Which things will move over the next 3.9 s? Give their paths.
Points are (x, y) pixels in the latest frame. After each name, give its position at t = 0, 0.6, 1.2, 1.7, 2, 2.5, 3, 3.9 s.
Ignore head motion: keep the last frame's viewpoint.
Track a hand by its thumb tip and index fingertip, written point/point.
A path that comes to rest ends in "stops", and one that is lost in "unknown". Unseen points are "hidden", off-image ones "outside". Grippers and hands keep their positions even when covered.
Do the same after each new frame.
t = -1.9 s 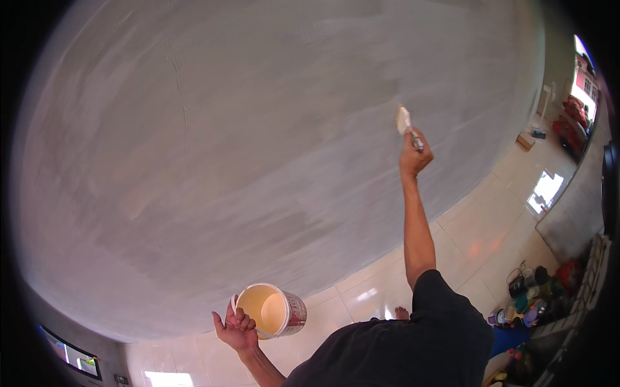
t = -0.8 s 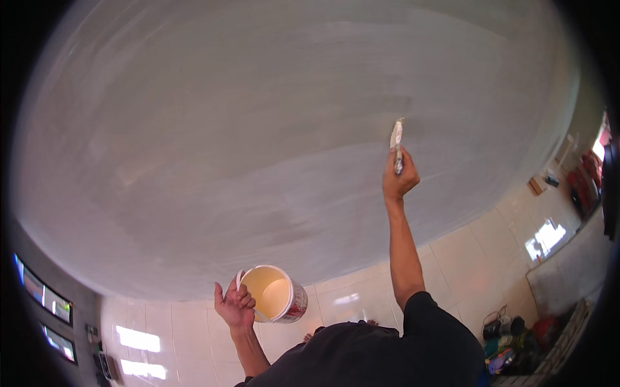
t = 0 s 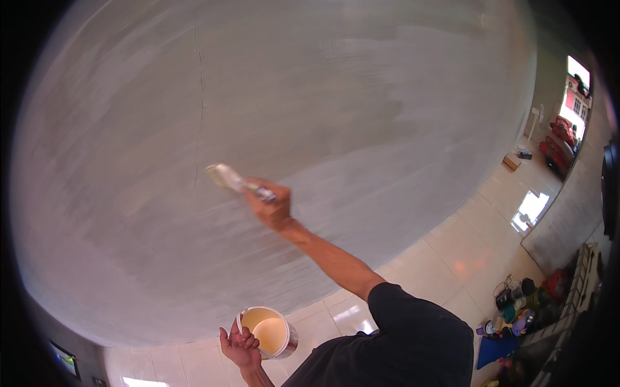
wide white paintbrush: (238, 183) (330, 296) (321, 350) (321, 363) (317, 362) (320, 368) (316, 345) (318, 376)
white plastic paint bucket: (266, 333) (279, 348) (313, 365) (317, 375) (313, 376) stops
left hand: (218, 328)/(242, 316) (229, 336)/(258, 328) (262, 348)/(300, 333) (262, 361)/(305, 347) (265, 362)/(305, 350) (270, 351)/(305, 345) (270, 356)/(300, 348) (265, 361)/(299, 350)
right hand: (249, 189)/(251, 179) (346, 293)/(344, 289) (327, 352)/(324, 344) (327, 362)/(329, 362) (329, 366)/(326, 361) (319, 370)/(324, 362) (323, 351)/(315, 342) (320, 376)/(319, 369)

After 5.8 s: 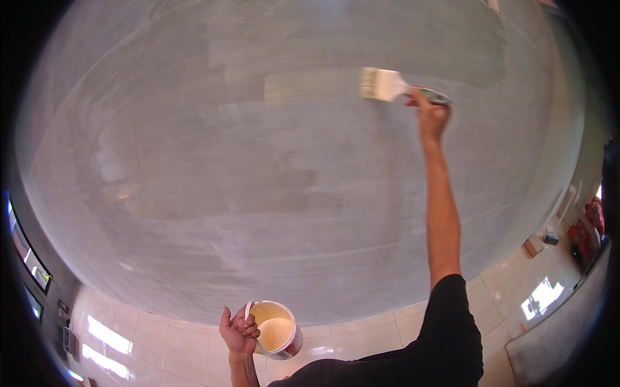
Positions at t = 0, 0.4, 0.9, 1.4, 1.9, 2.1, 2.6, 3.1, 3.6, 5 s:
wide white paintbrush: (400, 88) (387, 80) (305, 76) (480, 90) (450, 73) (498, 94) (453, 75) (478, 86) (230, 88) (288, 324)
left hand: (223, 307)/(252, 304) (230, 304)/(261, 304) (222, 304)/(254, 305) (223, 303)/(255, 302) (218, 302)/(253, 302) (217, 303)/(252, 304) (245, 313)/(243, 302) (228, 305)/(261, 303) (235, 303)/(265, 302) (234, 302)/(270, 303)
right hand: (413, 89)/(412, 90) (382, 84)/(387, 89) (315, 74)/(317, 75) (479, 84)/(480, 93) (460, 73)/(459, 75) (502, 90)/(503, 97) (466, 75)/(465, 77) (475, 81)/(479, 88) (228, 100)/(230, 88) (294, 324)/(294, 317)

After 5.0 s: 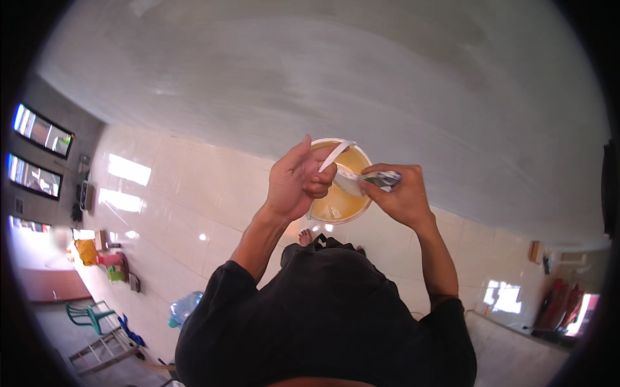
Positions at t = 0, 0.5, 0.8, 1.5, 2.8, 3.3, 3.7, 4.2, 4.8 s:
wide white paintbrush: (357, 182) (318, 188) (330, 191) (343, 191) (340, 195) (359, 181) (343, 193) (410, 198) outside
white plastic paint bucket: (334, 181) (349, 193) (352, 193) (345, 194) (344, 192) (347, 188) (345, 191) (350, 199) (340, 193)
left hand: (303, 134)/(349, 147) (299, 141)/(344, 157) (306, 145)/(349, 160) (312, 141)/(354, 154) (315, 143)/(358, 156) (313, 143)/(357, 155) (316, 142)/(357, 156) (305, 141)/(352, 150) (299, 147)/(340, 150)
right hand: (365, 184)/(367, 175) (328, 193)/(330, 192) (338, 195)/(338, 193) (346, 195)/(350, 186) (346, 192)/(350, 193) (358, 193)/(361, 180) (347, 192)/(350, 190) (425, 202)/(425, 192) outside

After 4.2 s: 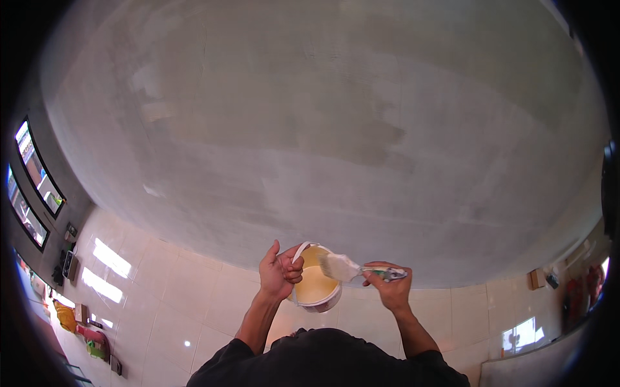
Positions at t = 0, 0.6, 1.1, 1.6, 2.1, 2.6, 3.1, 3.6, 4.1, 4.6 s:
wide white paintbrush: (356, 270) (357, 75) (507, 135) (293, 67) (504, 123) (426, 81) (525, 133) (336, 79) (445, 98) (513, 181)
left hand: (277, 240)/(310, 245) (273, 245)/(303, 247) (276, 245)/(307, 249) (274, 243)/(305, 248) (270, 244)/(302, 247) (270, 242)/(302, 247) (283, 251)/(314, 253) (286, 252)/(314, 255) (283, 254)/(311, 255) (279, 249)/(310, 253)
right hand: (368, 270)/(368, 264) (367, 79)/(366, 76) (508, 136)/(509, 138) (296, 77)/(299, 69) (512, 126)/(510, 128) (422, 91)/(428, 84) (523, 130)/(523, 130) (327, 94)/(334, 81) (455, 102)/(454, 101) (521, 191)/(520, 189)

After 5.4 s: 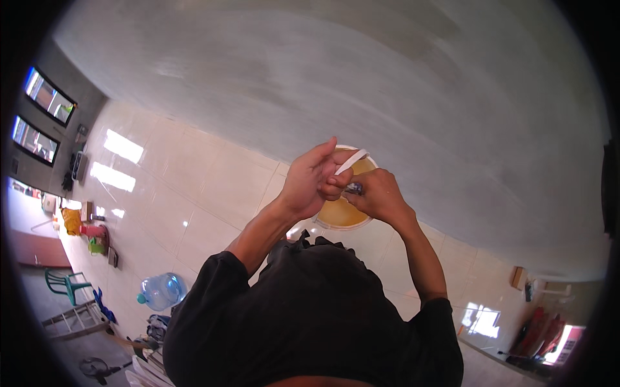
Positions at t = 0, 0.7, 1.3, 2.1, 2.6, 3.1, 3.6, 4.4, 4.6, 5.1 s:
wide white paintbrush: (353, 188) (355, 190) (357, 194) (370, 197) (395, 189) (577, 162) hidden hidden hidden hidden
white plastic paint bucket: (342, 188) (367, 199) (370, 201) (376, 205) (379, 203) (381, 206) (377, 208) (375, 207) (381, 211) (381, 210)
left hand: (329, 135)/(367, 155) (333, 140)/(370, 164) (341, 136)/(375, 162) (348, 140)/(383, 163) (350, 141)/(388, 164) (342, 138)/(385, 158) (325, 137)/(372, 155) (326, 131)/(372, 154) (336, 131)/(381, 157) (336, 129)/(383, 157)
right hand: (350, 195)/(352, 189) (360, 200)/(363, 196) (357, 197)/(361, 187) (374, 202)/(377, 195) (395, 201)/(399, 191) (578, 182)/(578, 174) unknown

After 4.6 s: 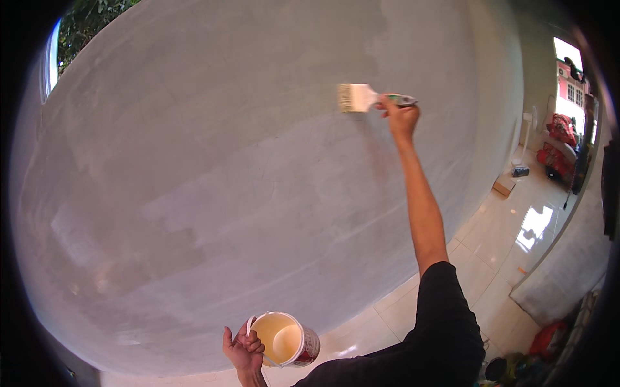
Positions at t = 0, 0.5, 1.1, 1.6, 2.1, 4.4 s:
wide white paintbrush: (373, 99) (295, 109) (291, 116) (309, 113) (365, 201) (280, 335)
white plastic paint bucket: (283, 340) (279, 340) (282, 341) (271, 345) (260, 346) (271, 345)
left hand: (223, 326)/(254, 319) (221, 326)/(252, 320) (234, 327)/(264, 322) (240, 334)/(263, 326) stops
right hand: (383, 96)/(382, 98) (299, 117)/(302, 110) (289, 117)/(293, 112) (316, 115)/(316, 114) (379, 198)/(379, 194) (287, 339)/(279, 334)

